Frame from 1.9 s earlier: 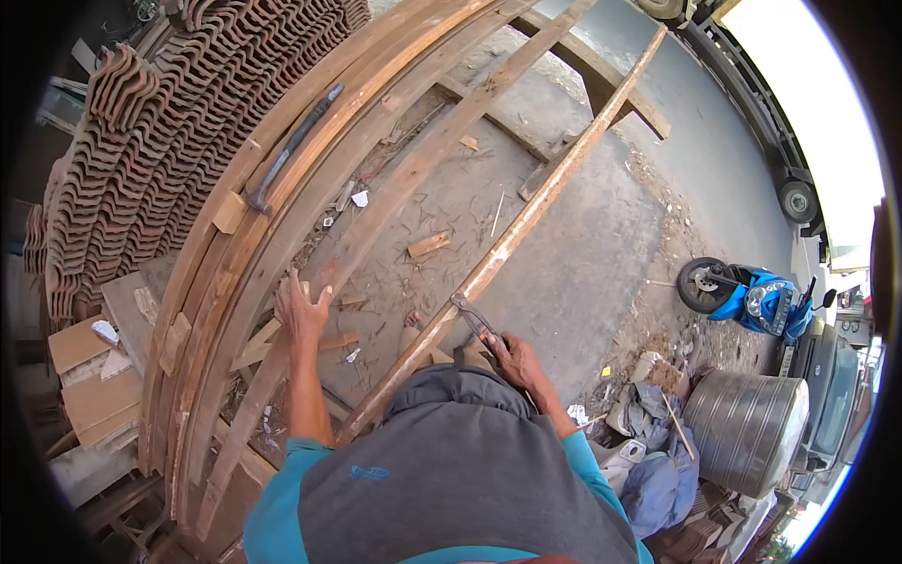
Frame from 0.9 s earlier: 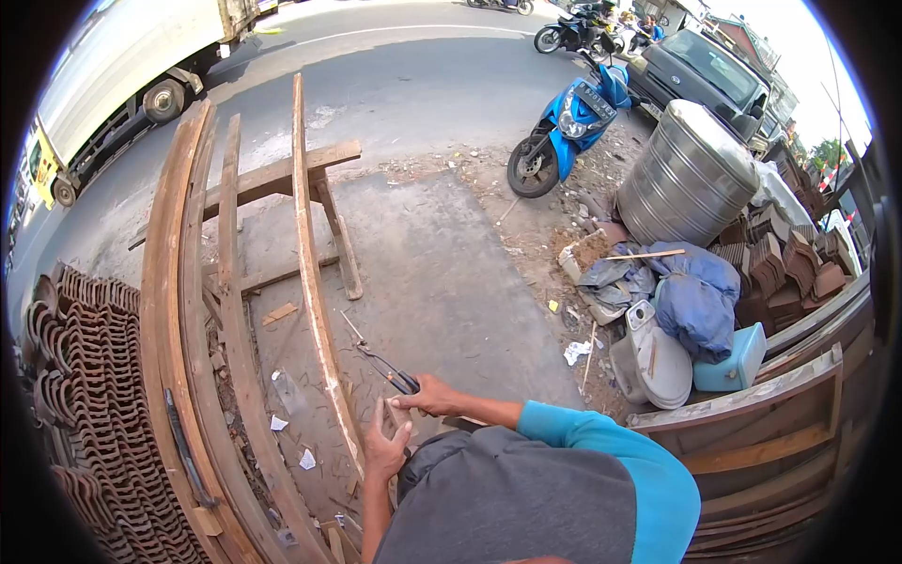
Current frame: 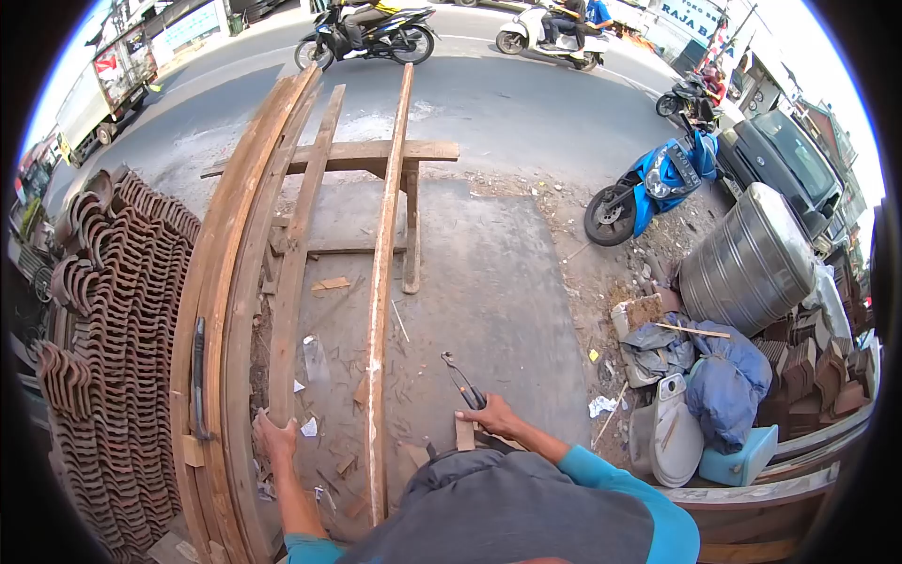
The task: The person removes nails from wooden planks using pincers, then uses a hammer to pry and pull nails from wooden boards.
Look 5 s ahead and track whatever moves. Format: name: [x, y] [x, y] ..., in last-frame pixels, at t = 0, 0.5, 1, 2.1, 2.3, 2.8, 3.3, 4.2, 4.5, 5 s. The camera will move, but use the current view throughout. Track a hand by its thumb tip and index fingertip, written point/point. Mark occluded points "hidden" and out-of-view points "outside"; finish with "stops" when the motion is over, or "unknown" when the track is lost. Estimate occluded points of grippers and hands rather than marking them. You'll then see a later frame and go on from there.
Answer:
metal pincers: [462, 379] [466, 384] [444, 364] [439, 371] [450, 374] [453, 356] [422, 364] [385, 370] [376, 379] [388, 386]
small wooden block: [465, 433] [471, 434] [458, 408] [447, 410] [456, 409] [457, 405] [425, 412] [396, 413] [394, 419] [399, 429]
long plank with white paint on its edge: [376, 352] [376, 352] [376, 352] [355, 473] [367, 482] [374, 420] [344, 396] [264, 439] [272, 453] [277, 427]
long brown plank with a splintered end: [282, 374] [274, 363] [282, 461] [356, 430] stops
left hand: [291, 422]/[259, 408] [296, 427]/[271, 418] [307, 455]/[268, 447] [374, 500]/[342, 493] [391, 497]/[366, 490] [387, 503]/[374, 492] [352, 522]/[343, 512] [263, 493]/[234, 478] [267, 484]/[235, 474] [263, 478]/[233, 468]
right hand: [455, 415]/[474, 412] [462, 416]/[481, 418] [446, 392]/[464, 390] [431, 393]/[448, 395] [442, 392]/[455, 395] [445, 384]/[463, 385] [413, 390]/[432, 392] [377, 394]/[394, 395] [372, 402]/[390, 403] [381, 409]/[401, 412]

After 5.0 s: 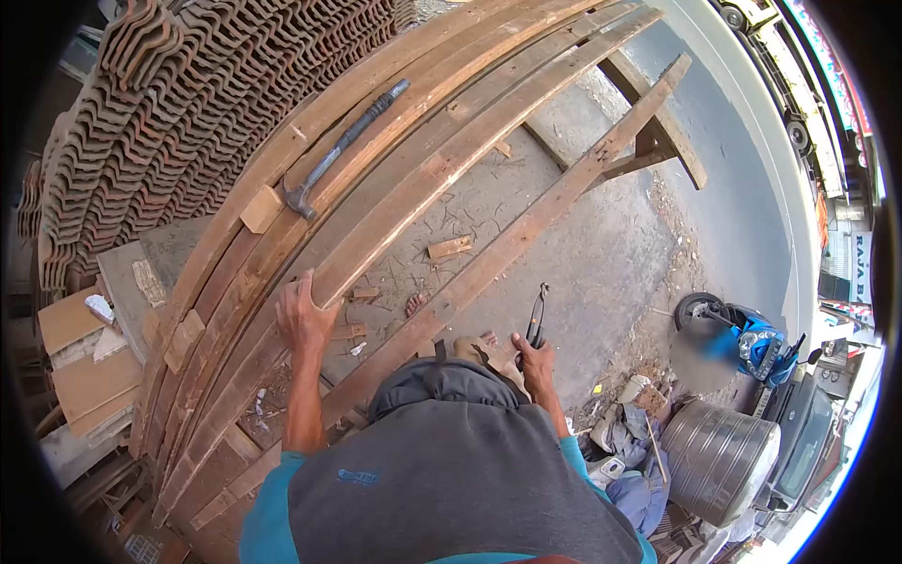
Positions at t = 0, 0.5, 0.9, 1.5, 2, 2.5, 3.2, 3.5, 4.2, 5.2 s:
metal pincers: [537, 316] [523, 297] [519, 292] [534, 276] [336, 240] [248, 279] [244, 295] stops
claw hammer: [344, 145] [344, 145] [344, 145] [344, 145] [344, 145] [344, 145] [342, 145] [344, 148] [548, 333] [628, 325]
small wooden block: [505, 352] [493, 342] [492, 336] [499, 328] [357, 312] [256, 278] stops
long plank with white paint on its edge: [366, 237] [355, 247] [333, 239] [309, 258] [343, 234] stops
long brown plank with a splintered end: [458, 293] [458, 293] [458, 293] [458, 293] [406, 343] [409, 348] [431, 331] [424, 332] [451, 273] [487, 251]
left hand: [336, 302]/[311, 270] [327, 315]/[301, 283] [314, 292]/[291, 264] [309, 288]/[272, 266] [379, 366]/[356, 353] [378, 368]/[356, 362] [380, 366]/[361, 358] [381, 366]/[363, 358] [440, 285]/[413, 262] [486, 311]/[475, 284]
right hand: [517, 331]/[525, 344] [502, 320]/[515, 331] [499, 314]/[512, 323] [504, 304]/[522, 309] [339, 299]/[358, 284] [267, 303]/[256, 279] [330, 174]/[316, 159] [317, 169]/[313, 166] [546, 342]/[559, 341] [634, 334]/[633, 326]

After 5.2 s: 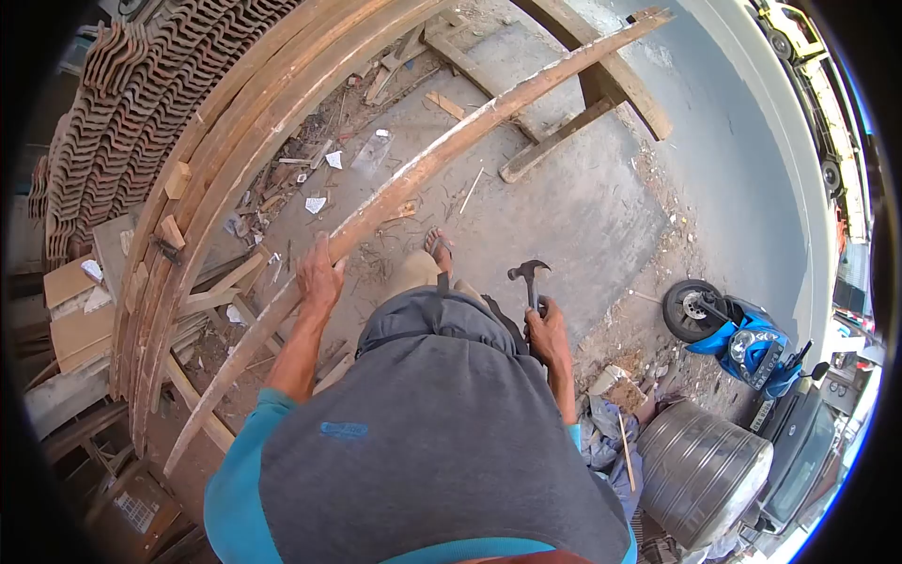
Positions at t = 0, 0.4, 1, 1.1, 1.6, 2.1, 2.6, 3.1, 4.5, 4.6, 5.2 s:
claw hammer: [533, 299] [537, 258] [547, 210] [547, 218] [506, 243] [497, 240] [506, 219] [532, 245] [574, 188] [571, 179] [596, 135]
long brown plank with a splintered end: [381, 209] [417, 215] [437, 190] [441, 187] [412, 206] [402, 219] [396, 223] [421, 203] [417, 207] [411, 214] [397, 226]
left hand: [342, 265]/[325, 237] [363, 281]/[341, 249] [356, 227]/[348, 248] [356, 225]/[347, 246] [354, 226]/[339, 239] [354, 227]/[336, 239] [356, 229]/[338, 239] [398, 265]/[373, 226] [379, 265]/[358, 242] [381, 263]/[357, 241] [379, 260]/[353, 236]
right hand: [529, 309]/[536, 300] [533, 258]/[535, 256] [556, 243]/[557, 247] [560, 245]/[565, 249] [525, 247]/[529, 231] [514, 254]/[518, 239] [525, 227]/[532, 216] [558, 268]/[562, 255] [574, 218]/[579, 215] [574, 201]/[583, 197] [597, 147]/[611, 142]

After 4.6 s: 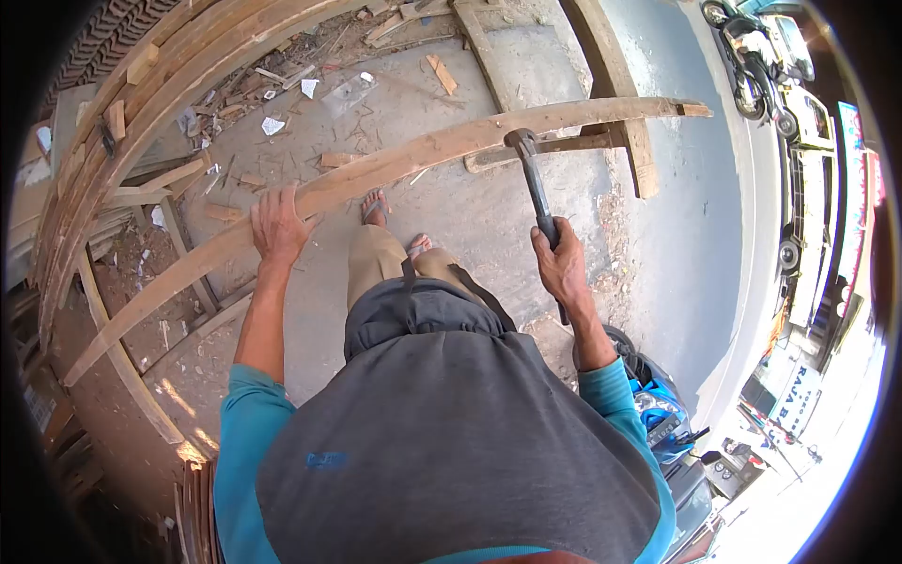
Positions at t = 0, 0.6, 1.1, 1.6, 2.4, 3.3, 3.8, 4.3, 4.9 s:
claw hammer: [540, 204] [581, 173] [542, 149] [727, 196] [544, 170] [585, 224] [555, 160] [621, 142] [550, 176]
long brown plank with a splintered end: [359, 176] [336, 187] [335, 187] [331, 187] [328, 188] [349, 177] [334, 183] [339, 181] [405, 158]
right hand: [535, 230]/[545, 229] [583, 185]/[598, 186] [552, 180]/[570, 176] [667, 195]/[627, 145] [562, 195]/[576, 188] [572, 238]/[585, 246] [561, 186]/[573, 180] [580, 168]/[594, 156] [558, 200]/[571, 198]

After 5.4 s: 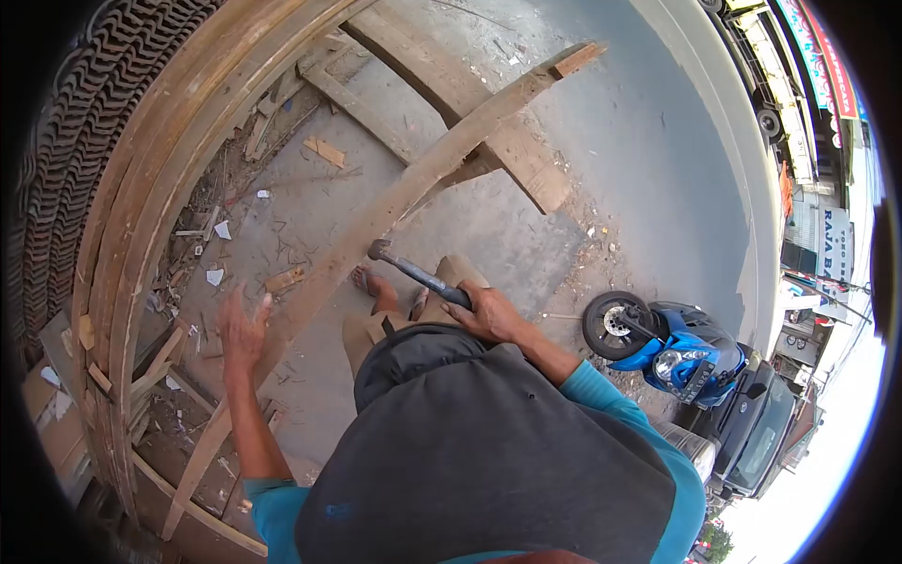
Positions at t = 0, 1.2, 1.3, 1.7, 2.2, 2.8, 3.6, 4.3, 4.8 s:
claw hammer: [430, 281] [787, 135] [783, 134] [615, 110] [645, 106] [670, 108] [584, 115] [588, 107] [599, 99]
long brown plank with a splintered end: [317, 282] [445, 160] [446, 159] [448, 169] [445, 168] [441, 164] [436, 170] stops
left hand: [268, 302]/[240, 281] [427, 202]/[417, 159] [430, 204]/[420, 163] [433, 210]/[422, 165] [431, 211]/[419, 166] [429, 208]/[408, 165] [432, 205]/[409, 164] [427, 203]/[405, 171] [425, 191]/[399, 156]
right hand: [447, 309]/[455, 291] [819, 172]/[800, 139] [795, 146]/[779, 118] [613, 119]/[613, 134] [635, 121]/[634, 129] [654, 111]/[652, 115] [578, 128]/[584, 136] [586, 115]/[581, 135] [617, 117]/[605, 143]

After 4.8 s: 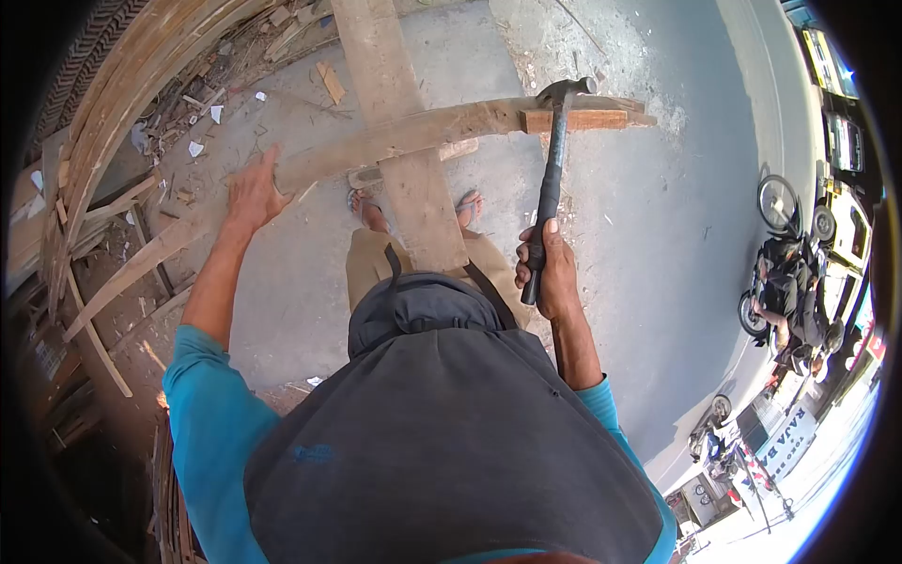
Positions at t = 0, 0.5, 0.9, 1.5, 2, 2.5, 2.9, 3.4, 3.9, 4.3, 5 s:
claw hammer: [552, 179] [587, 201] [550, 212] [557, 203] [741, 304] [648, 229] [601, 225] [755, 301] [604, 233] [620, 188] [603, 185]
long brown plank with a splintered end: [310, 166] [323, 189] [322, 189] [320, 189] [333, 196] [328, 199] [332, 199] [332, 201] [329, 207] [326, 157] [318, 167]
left hand: [291, 190]/[276, 146] [295, 209]/[280, 185] [295, 213]/[288, 182] [294, 212]/[288, 180] [290, 222]/[285, 187] [290, 233]/[283, 192] [289, 231]/[284, 193] [291, 228]/[290, 187] [291, 235]/[286, 197] [277, 199]/[268, 158] [277, 204]/[266, 165]
right hand: [557, 218]/[523, 241] [610, 240]/[584, 272] [516, 257]/[519, 271] [533, 239]/[539, 245] [711, 278]/[688, 265] [627, 245]/[608, 254] [575, 234]/[565, 248] [730, 294]/[709, 278] [581, 244]/[576, 260] [603, 197]/[594, 214] [582, 196]/[579, 212]

